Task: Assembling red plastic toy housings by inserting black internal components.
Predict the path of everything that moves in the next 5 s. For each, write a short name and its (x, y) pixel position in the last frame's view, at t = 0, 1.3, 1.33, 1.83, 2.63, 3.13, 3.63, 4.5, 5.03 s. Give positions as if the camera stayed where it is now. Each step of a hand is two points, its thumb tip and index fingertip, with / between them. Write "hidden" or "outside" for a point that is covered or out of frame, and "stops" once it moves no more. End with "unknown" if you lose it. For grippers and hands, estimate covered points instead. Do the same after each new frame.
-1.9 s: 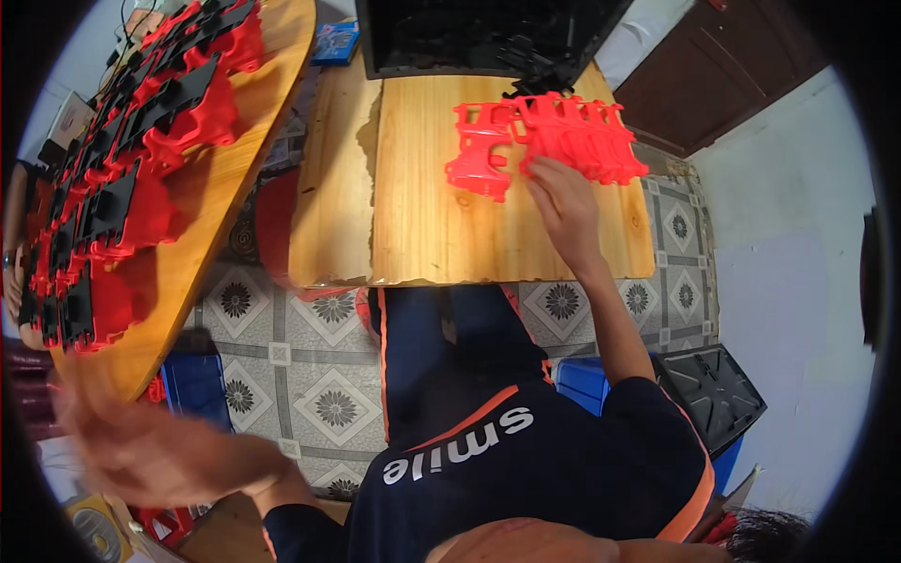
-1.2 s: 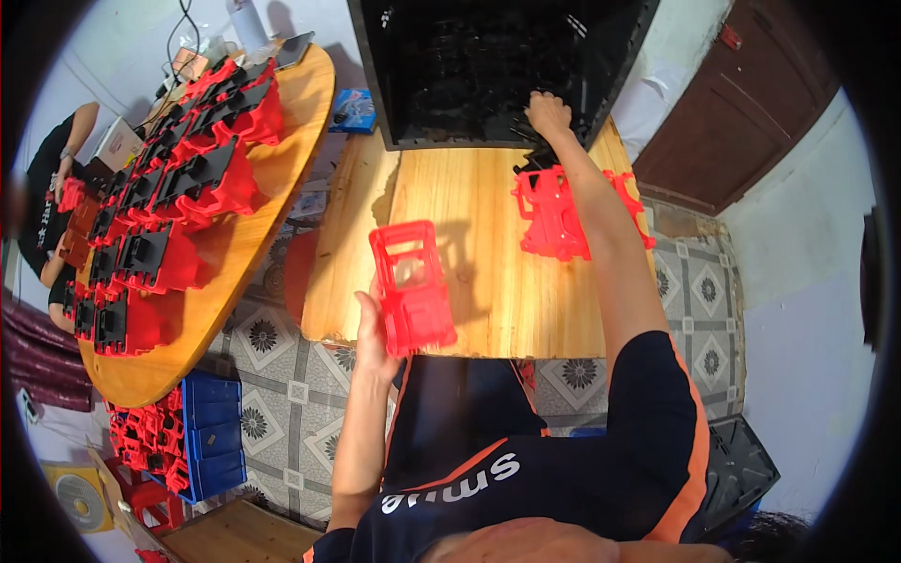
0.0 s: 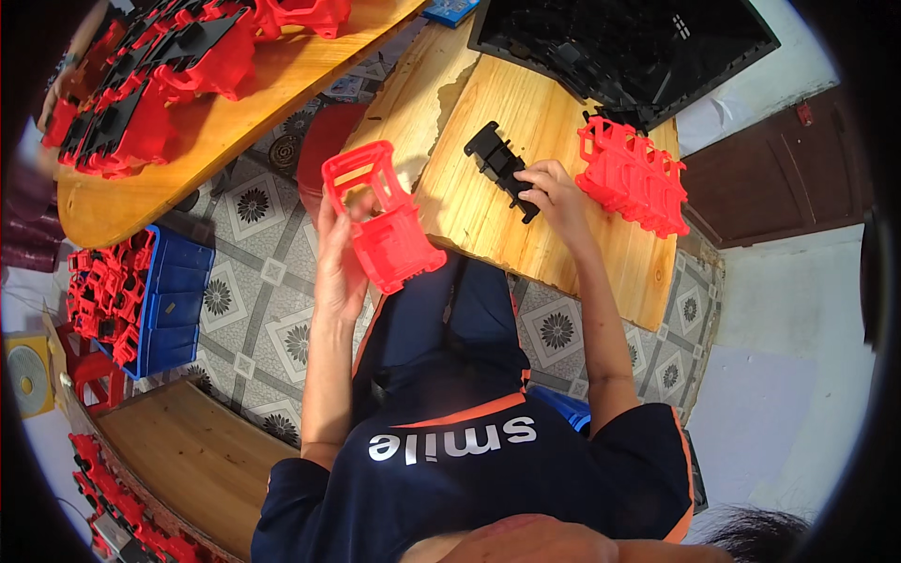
red plastic toy housing: (381, 218) (420, 225) (404, 216) (371, 220) hidden (91, 99) (68, 107) stops
black plastic insert: (501, 169) (413, 222) (398, 214) (370, 227) (18, 276) (88, 88) (66, 98) stops
assembled red and black toy: hidden hidden hidden hidden (96, 126) (96, 126) (110, 107) (83, 123) (56, 135)
assembled red and black toy: hidden hidden hidden hidden (93, 60) (93, 60) (93, 60) (118, 42) (116, 38)
left hand: (344, 214)/(340, 186) (369, 186)/(381, 164) (349, 175)/(377, 157) (322, 192)/(324, 164) unknown
right hand: (527, 198)/(522, 177) (454, 190)/(437, 147) (472, 190)/(441, 140) (414, 262)/(408, 179) (375, 177)/(364, 144) (497, 144)/(491, 133) (150, 0)/outside (127, 24)/(140, 4) (132, 70)/(120, 52)

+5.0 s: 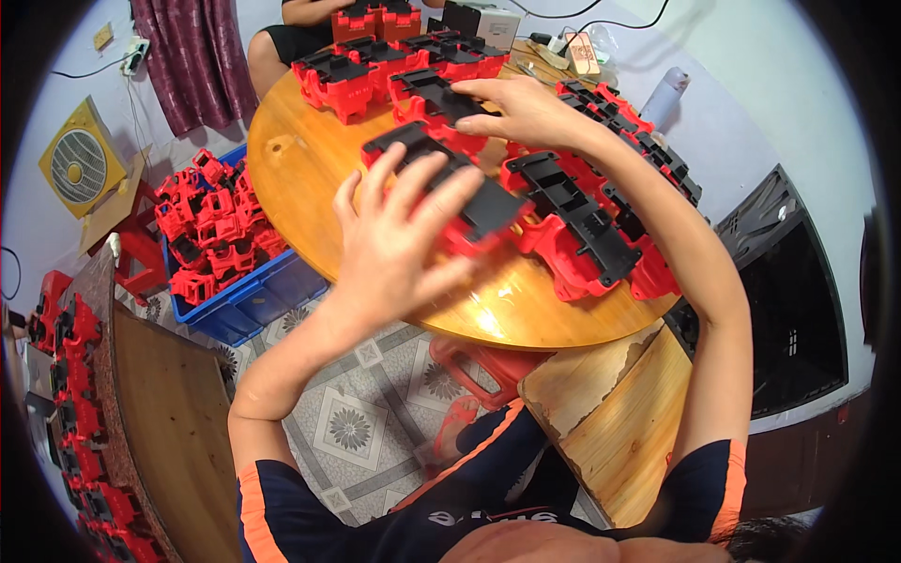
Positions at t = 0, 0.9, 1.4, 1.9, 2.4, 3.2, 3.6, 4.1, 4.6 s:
red plastic toy housing: (711, 471) (711, 471) (711, 471) (711, 471) (671, 453) (673, 435) (649, 472) (585, 495) (600, 475)
red plastic toy housing: (705, 461) (705, 461) (705, 461) (705, 461) (672, 435) (675, 409) (669, 393) stops
red plastic toy housing: (700, 452) (700, 452) (700, 452) (700, 452) (669, 414) (666, 385) (654, 372) stops
red plastic toy housing: (694, 442) (694, 442) (694, 442) (694, 442) (662, 396) (651, 360) (643, 354) stops
black plastic insert: hidden hidden hidden hidden (715, 412) (715, 412) (715, 412) (713, 437) (667, 456)
assembled red and black toy: (450, 183) (536, 162) (597, 204) hidden hidden hidden hidden hidden hidden
assembled red and black toy: (574, 218) (607, 189) hidden hidden hidden hidden hidden hidden hidden
assembled red and black toy: (641, 239) (645, 168) hidden hidden hidden hidden hidden hidden hidden
left hand: (463, 260)/(471, 180) (561, 225)/(592, 182) (607, 249)/(651, 229) (660, 410)/(696, 401) (656, 485)/(696, 459) (662, 458)/(694, 421) (673, 467)/(665, 428) (606, 479)/(605, 459) (608, 457)/(607, 431)
right hand: (464, 126)/(455, 83) (661, 171)/(671, 172) (656, 140)/(658, 138) (737, 421)/(739, 417) (681, 463)/(685, 449) (693, 444)/(691, 438) (680, 487)/(680, 482) (704, 451)/(720, 447) (667, 459)/(678, 453)

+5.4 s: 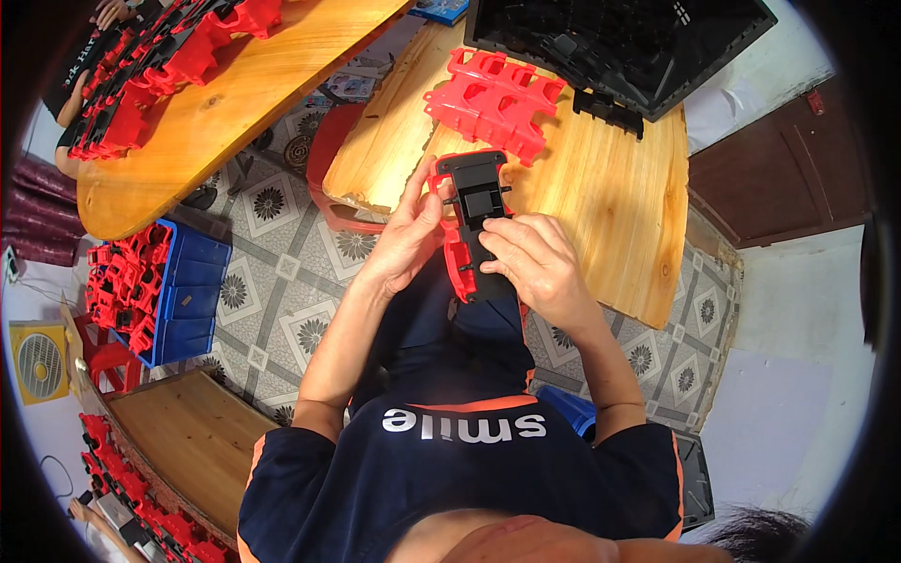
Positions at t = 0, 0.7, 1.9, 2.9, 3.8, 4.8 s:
red plastic toy housing: (459, 228) (446, 200) hidden hidden hidden hidden
red plastic toy housing: (525, 117) (525, 117) (525, 117) (487, 210) (453, 203) (442, 212)
black plastic insert: (480, 218) (459, 221) hidden hidden hidden hidden
black plastic insert: (608, 111) (608, 111) (608, 111) (592, 105) (558, 150) (443, 223)
left hand: (437, 196)/(435, 162) (461, 287)/(389, 184) (116, 180)/(84, 186) (479, 205)/(454, 166) (442, 216)/(397, 163) (423, 207)/(375, 159)
right hand: (490, 270)/(491, 240) (469, 186)/(452, 141) (560, 176)/(561, 166) (589, 98)/(609, 93) (574, 167)/(575, 162) (454, 181)/(451, 141)

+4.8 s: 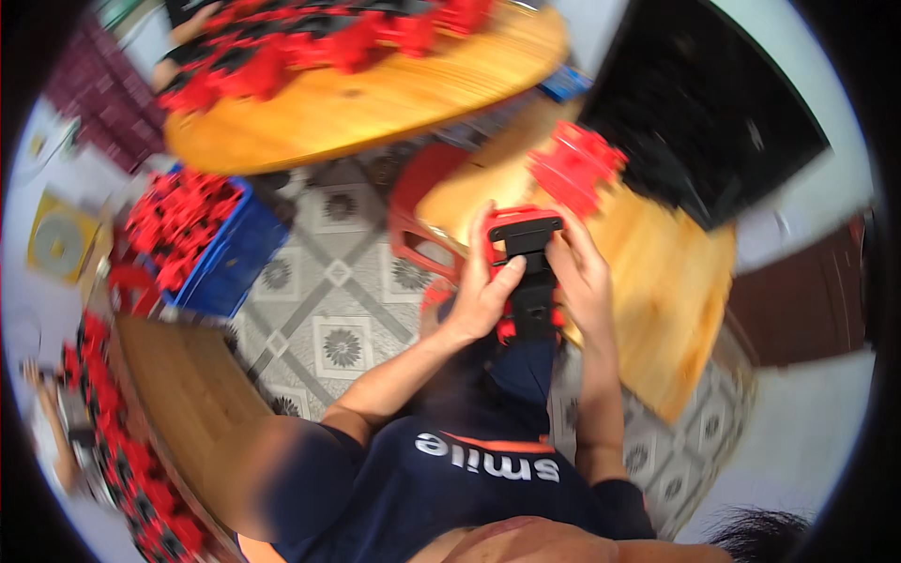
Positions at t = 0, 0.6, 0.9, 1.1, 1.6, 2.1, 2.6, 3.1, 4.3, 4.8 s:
red plastic toy housing: (521, 270) (212, 123) (221, 99) (229, 95) hidden hidden hidden hidden hidden hidden
red plastic toy housing: (587, 172) (587, 172) (587, 172) (587, 172) (618, 217) (560, 260) (558, 268) (538, 274) (301, 73) (295, 272)
red plastic toy housing: (560, 159) (560, 159) (560, 159) (560, 159) (577, 164) (573, 165) (573, 165) (573, 165) (567, 165) (515, 202)
black plastic insert: (531, 279) (201, 106) (205, 83) hidden hidden hidden hidden hidden hidden hidden
black plastic insert: hidden hidden hidden hidden hidden (655, 183) (628, 267) (575, 268) (302, 53) (266, 147)
left hand: (518, 260)/(485, 206) (181, 113)/(181, 112) (187, 83)/(184, 88) (187, 101)/(152, 118) (582, 188)/(584, 168) (571, 239)/(574, 230) (563, 244)/(567, 224) (566, 253)/(537, 209) (269, 46)/(260, 75) (528, 198)/(489, 159)
right hand: (548, 247)/(552, 212) (523, 241)/(533, 198) (548, 270)/(546, 246) (579, 235)/(599, 219) (615, 247)/(619, 240) (683, 184)/(685, 172) (635, 291)/(646, 285) (576, 297)/(596, 285) (554, 209)/(564, 193) (576, 226)/(569, 216)

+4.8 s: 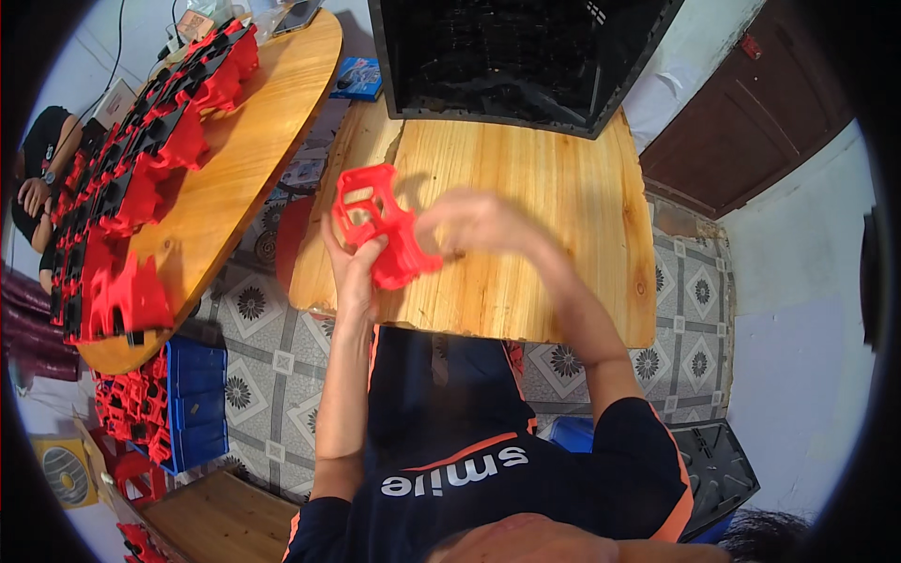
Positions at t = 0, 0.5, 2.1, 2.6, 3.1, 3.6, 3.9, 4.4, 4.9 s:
red plastic toy housing: (383, 225) (377, 287) (380, 323) (398, 320) (370, 282) (230, 270) (192, 184) hidden hidden
black plastic insert: (135, 335) (135, 335) (135, 335) (135, 335) (135, 335) (135, 335) (135, 335) (135, 335) (369, 479)
black plastic insert: hidden (503, 146) (372, 320) (385, 332) (346, 318) (184, 331) (133, 215) hidden hidden
left hand: (377, 231)/(325, 210) (337, 283)/(337, 248) (360, 344)/(313, 305) (355, 339)/(316, 296) (276, 293)/(317, 264) (173, 331)/(148, 318) (172, 356)/(142, 363) (260, 375)/(247, 381) (418, 464)/(408, 461)
right hand: (440, 229)/(428, 223) (514, 139)/(521, 115) (389, 340)/(412, 330) (383, 306)/(392, 267) (395, 372)/(386, 268) (242, 371)/(221, 263) (145, 213)/(158, 189) (143, 284)/(144, 242) (260, 367)/(256, 359)

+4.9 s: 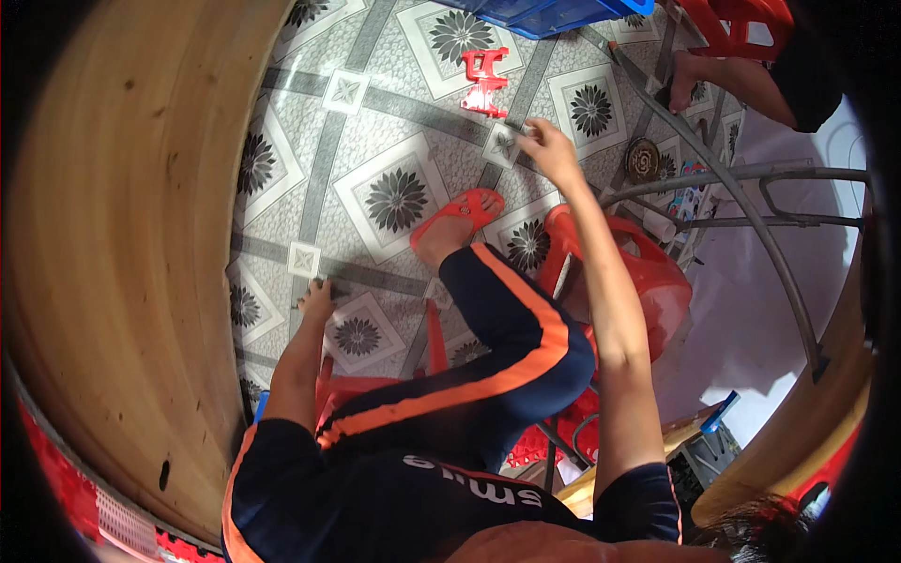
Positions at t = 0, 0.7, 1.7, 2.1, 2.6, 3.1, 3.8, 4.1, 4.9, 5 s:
red plastic toy housing: (484, 82) (484, 82) (500, 114) (612, 410) (613, 523) outside hidden hidden hidden hidden
black plastic insert: (318, 297) (433, 229) (657, 275) (651, 510) outside outside hidden hidden hidden hidden
left hand: (328, 301)/(328, 282) (423, 192)/(422, 183) (497, 130)/(477, 100) (570, 426)/(600, 287) (581, 533)/(633, 458) (573, 558)/(612, 535) unknown
right hand: (517, 139)/(526, 124) (536, 215)/(546, 184) (628, 266)/(639, 256) (585, 430)/(618, 435) (576, 519)/(602, 525) outside/(611, 559) (583, 518)/(602, 510) (573, 517)/(587, 510) (522, 535)/(532, 533) (500, 545)/(506, 545)

